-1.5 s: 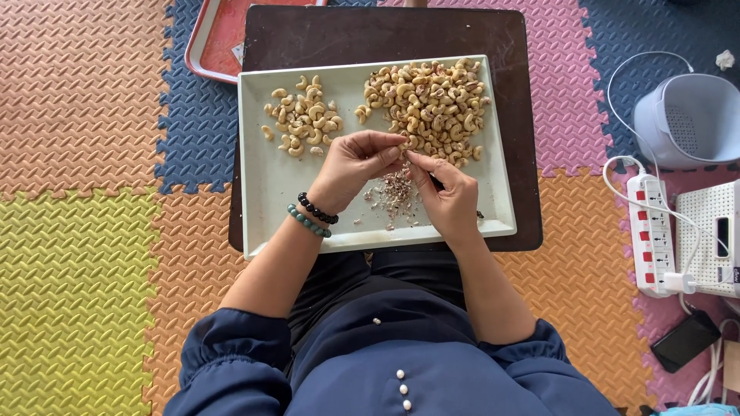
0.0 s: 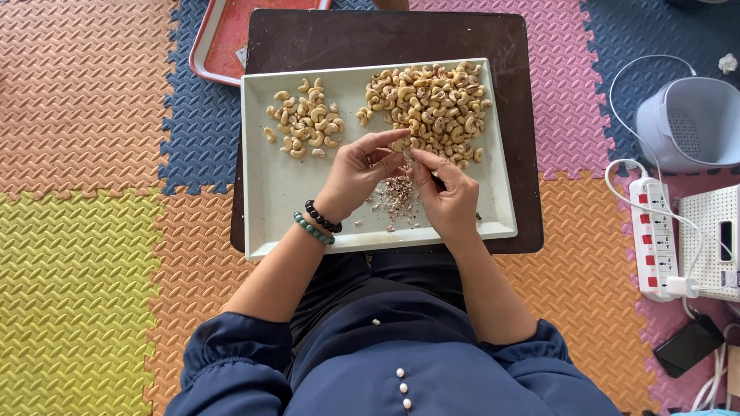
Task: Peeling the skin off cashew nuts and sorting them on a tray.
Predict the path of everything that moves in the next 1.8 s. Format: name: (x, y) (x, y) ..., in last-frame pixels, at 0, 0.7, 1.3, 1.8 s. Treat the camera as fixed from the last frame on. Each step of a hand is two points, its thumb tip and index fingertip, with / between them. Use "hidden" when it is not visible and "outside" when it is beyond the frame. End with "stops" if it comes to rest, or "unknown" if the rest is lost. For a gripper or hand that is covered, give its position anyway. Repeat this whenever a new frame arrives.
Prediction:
left hand: (400, 156)/(401, 132) (405, 164)/(405, 147) stops

